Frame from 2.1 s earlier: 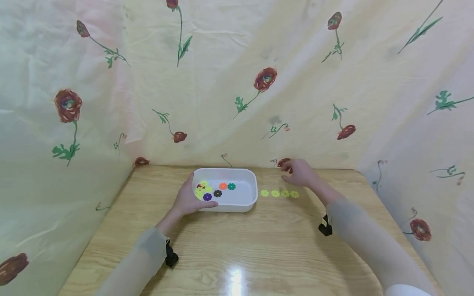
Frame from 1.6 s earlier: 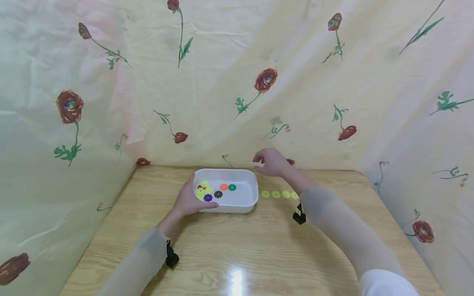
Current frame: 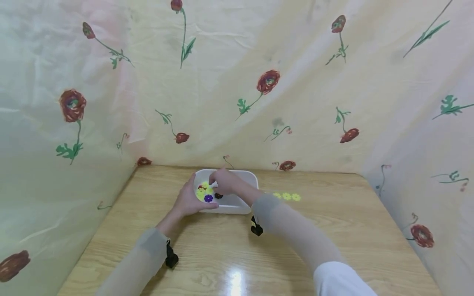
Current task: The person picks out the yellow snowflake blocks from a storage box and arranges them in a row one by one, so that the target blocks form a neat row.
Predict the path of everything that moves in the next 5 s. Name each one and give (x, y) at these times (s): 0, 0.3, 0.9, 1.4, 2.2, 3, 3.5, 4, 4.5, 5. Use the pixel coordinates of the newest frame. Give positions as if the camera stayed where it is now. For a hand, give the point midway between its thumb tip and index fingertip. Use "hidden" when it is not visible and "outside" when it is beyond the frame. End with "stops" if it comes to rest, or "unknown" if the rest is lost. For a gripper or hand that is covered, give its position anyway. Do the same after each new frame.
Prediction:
yellow snowflake block: (210, 192) (210, 192) (210, 192) (211, 195) hidden (234, 179) (260, 174) (276, 177) (287, 178) (297, 183)
right hand: (220, 187) (217, 192) (218, 196) (218, 199) (220, 201) (239, 183) (267, 177) (283, 179) (294, 180) (304, 185)

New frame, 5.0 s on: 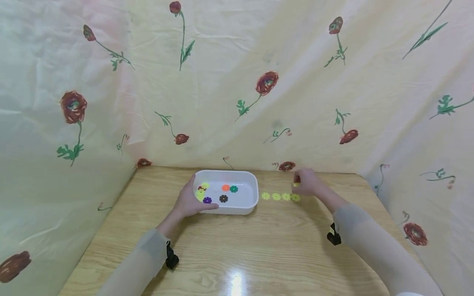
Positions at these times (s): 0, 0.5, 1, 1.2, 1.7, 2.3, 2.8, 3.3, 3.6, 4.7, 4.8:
yellow snowflake block: (296, 185) (301, 190) (303, 195) (303, 197) stops
right hand: (303, 187) (310, 192) (311, 198) (311, 199) (310, 200) (308, 192) (282, 172) (244, 172) (227, 178) (208, 195) (209, 196)

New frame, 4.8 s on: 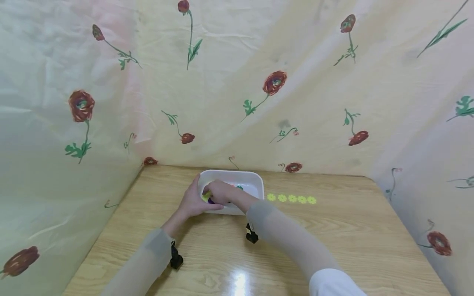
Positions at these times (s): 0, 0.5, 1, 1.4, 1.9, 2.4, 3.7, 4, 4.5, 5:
yellow snowflake block: (206, 195) (209, 196) (212, 195) (213, 194) (228, 185) (247, 176) (292, 177) (301, 178) (312, 181) (317, 188)
right hand: (214, 196) (218, 197) (216, 199) (220, 196) (236, 188) (252, 179) (298, 179) (307, 179) (318, 182) (324, 190)

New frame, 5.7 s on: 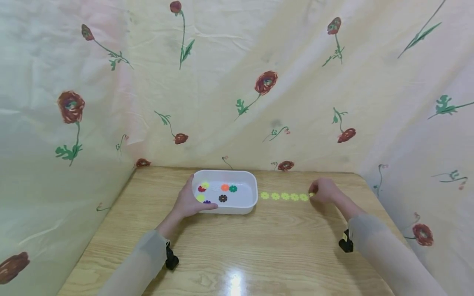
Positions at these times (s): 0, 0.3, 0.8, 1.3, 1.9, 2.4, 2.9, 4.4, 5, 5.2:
right hand: (320, 197) (319, 198) (318, 198) (308, 180) (274, 168) (256, 168) (244, 171) (214, 191) (209, 202) (212, 204)

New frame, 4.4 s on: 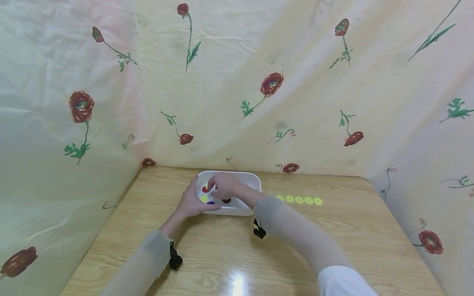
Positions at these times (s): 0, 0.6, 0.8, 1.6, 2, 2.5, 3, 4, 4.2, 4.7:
yellow snowflake block: (204, 200) (206, 200) (209, 199) (214, 196) (216, 196) (231, 183) (251, 173) (284, 179) (288, 181) (300, 185)
right hand: (217, 192) (213, 203) (215, 205) (219, 201) (221, 199) (236, 187) (256, 177) (289, 181) (294, 183) (306, 188)

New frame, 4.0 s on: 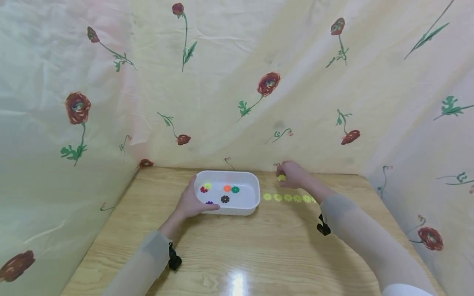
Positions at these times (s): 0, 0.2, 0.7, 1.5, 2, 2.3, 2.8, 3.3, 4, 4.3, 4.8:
yellow snowflake block: (281, 178) (286, 180) (298, 184) (311, 191) (321, 192) (324, 195) (325, 199) stops
right hand: (287, 180) (292, 182) (303, 186) (317, 192) (328, 195) (330, 197) (331, 202) (331, 202) (331, 201) (327, 192) (304, 174)

